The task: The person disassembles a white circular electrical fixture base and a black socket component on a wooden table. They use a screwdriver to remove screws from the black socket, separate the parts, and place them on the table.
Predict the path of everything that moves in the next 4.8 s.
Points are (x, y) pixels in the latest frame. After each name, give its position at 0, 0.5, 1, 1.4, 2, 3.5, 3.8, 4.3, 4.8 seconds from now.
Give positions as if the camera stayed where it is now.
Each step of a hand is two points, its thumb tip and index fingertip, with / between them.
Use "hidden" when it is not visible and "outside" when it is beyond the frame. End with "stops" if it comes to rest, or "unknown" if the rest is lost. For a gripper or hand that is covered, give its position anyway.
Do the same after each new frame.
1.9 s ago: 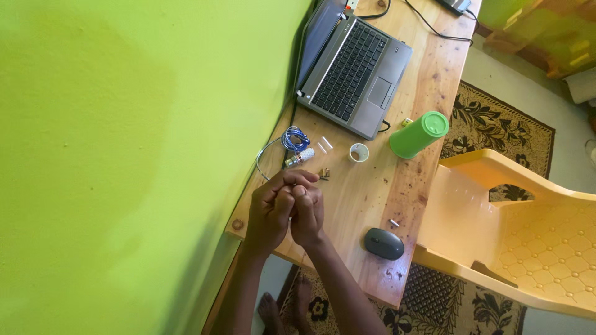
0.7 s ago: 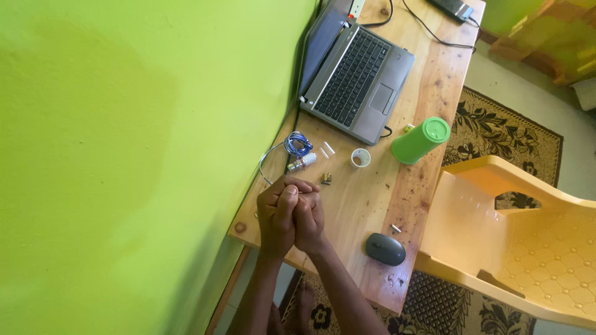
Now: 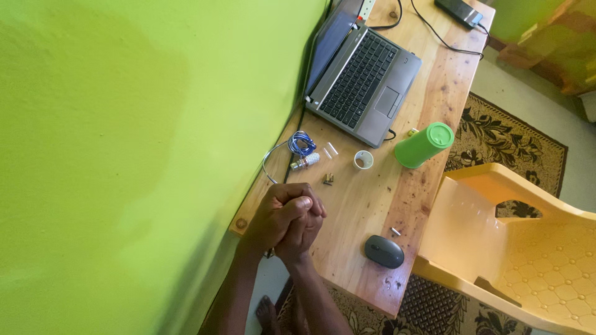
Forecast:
left hand: (306, 203)/(313, 214) (287, 185)/(298, 178) (295, 201)/(314, 205) (286, 197)/(303, 188) (285, 195)/(294, 206) (268, 202)/(284, 189) (275, 207)/(289, 184) (274, 202)/(275, 190) (274, 203)/(286, 179)
right hand: (301, 205)/(283, 200) (293, 191)/(284, 201) (304, 203)/(283, 204) (291, 198)/(281, 209) (273, 205)/(264, 214) (284, 198)/(282, 215) (280, 207)/(273, 224) (262, 215)/(261, 221) (265, 199)/(257, 208)

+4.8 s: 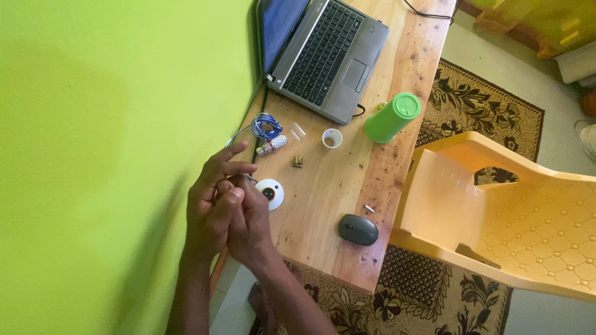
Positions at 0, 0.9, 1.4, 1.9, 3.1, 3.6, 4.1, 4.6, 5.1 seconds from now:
left hand: (236, 195)/(248, 169) (237, 185)/(242, 187) (255, 194)/(261, 200) (233, 184)/(241, 184) (243, 201)/(236, 178) (251, 195)/(249, 179) (266, 195)/(253, 185) (267, 200)/(258, 205) (264, 202)/(261, 205)
right hand: (230, 192)/(224, 202) (230, 197)/(234, 204) (248, 194)/(237, 200) (241, 203)/(251, 211) (245, 177)/(226, 196) (305, 190)/(303, 191) (265, 216)/(287, 180) (266, 202)/(289, 175) (269, 202)/(288, 176)

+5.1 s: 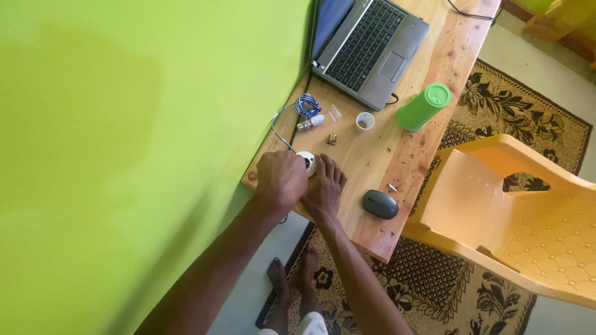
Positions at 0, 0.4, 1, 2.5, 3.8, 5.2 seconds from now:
left hand: (296, 173)/(293, 176) (293, 167)/(294, 156) (292, 170)/(291, 162) (297, 179)/(289, 162) (297, 172)/(293, 157) (295, 172)/(287, 162)

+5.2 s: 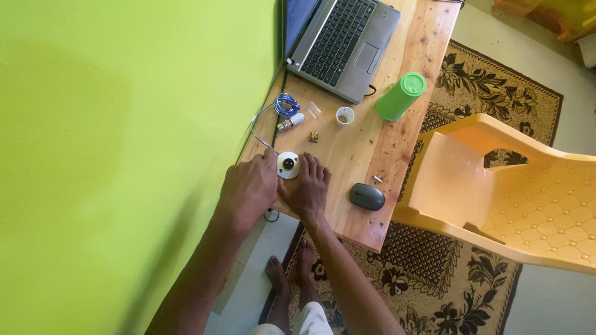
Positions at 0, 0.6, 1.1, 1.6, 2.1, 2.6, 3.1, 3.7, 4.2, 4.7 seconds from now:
left hand: (276, 174)/(267, 164) (273, 175)/(261, 182) (272, 173)/(266, 168) (277, 172)/(266, 171) (274, 173)/(266, 171) (278, 171)/(273, 155) (278, 168)/(267, 163) (280, 171)/(267, 166) (281, 159)/(274, 168) (274, 161)/(274, 166)

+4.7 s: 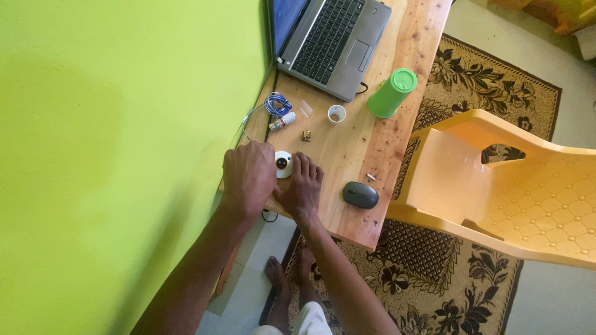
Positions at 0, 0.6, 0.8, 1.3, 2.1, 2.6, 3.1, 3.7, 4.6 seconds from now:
white round fixture base with black socket: (281, 164) (281, 164) (281, 164) (280, 164) (283, 166) (284, 167) (280, 165) (267, 157) (283, 173)
clear-handled screwdriver: hidden hidden hidden (251, 173) (262, 162) (263, 156) (262, 160) (244, 154) (263, 157)
small white bulb with metal base: (282, 121) (282, 121) (282, 121) (282, 121) (282, 121) (282, 121) (282, 123) (284, 126) (309, 115)
left hand: (264, 161)/(264, 166) (267, 166)/(264, 167) (264, 167)/(261, 169) (246, 175)/(239, 186) (269, 174)/(265, 182) (268, 173)/(263, 183) (272, 173)/(272, 181) (257, 168)/(259, 173) (272, 175)/(277, 179)
right hand: (272, 178)/(294, 154) (271, 178)/(295, 154) (271, 179)/(294, 154) (272, 178)/(294, 155) (275, 177)/(295, 158) (274, 180)/(293, 160) (272, 181)/(294, 158) (282, 173)/(290, 172) (304, 160)/(307, 155)

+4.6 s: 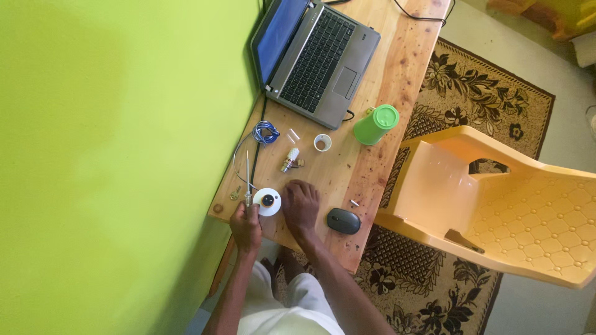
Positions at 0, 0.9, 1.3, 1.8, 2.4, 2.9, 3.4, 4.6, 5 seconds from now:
white round fixture base with black socket: (266, 202) (275, 196) (277, 192) (275, 191) (278, 190) (288, 173) (283, 166) (291, 151) (293, 138)
clear-handled screwdriver: (248, 186) (259, 181) (250, 194) (263, 186) (266, 195) (263, 200) (271, 184) (282, 198) (282, 198)
left hand: (255, 204)/(261, 206) (265, 199)/(268, 204) (257, 207)/(258, 206) (277, 199)/(265, 198) (275, 197)/(264, 186) (267, 209)/(261, 214) (282, 179)/(267, 172) (279, 142)/(277, 160) (287, 134)/(276, 144)
right hand: (287, 189)/(290, 185) (289, 197)/(282, 193) (287, 193)/(284, 189) (285, 195)/(282, 189) (288, 194)/(283, 191) (300, 173)/(293, 167) (293, 169)/(289, 165) (300, 160)/(293, 155) (307, 145)/(298, 141)

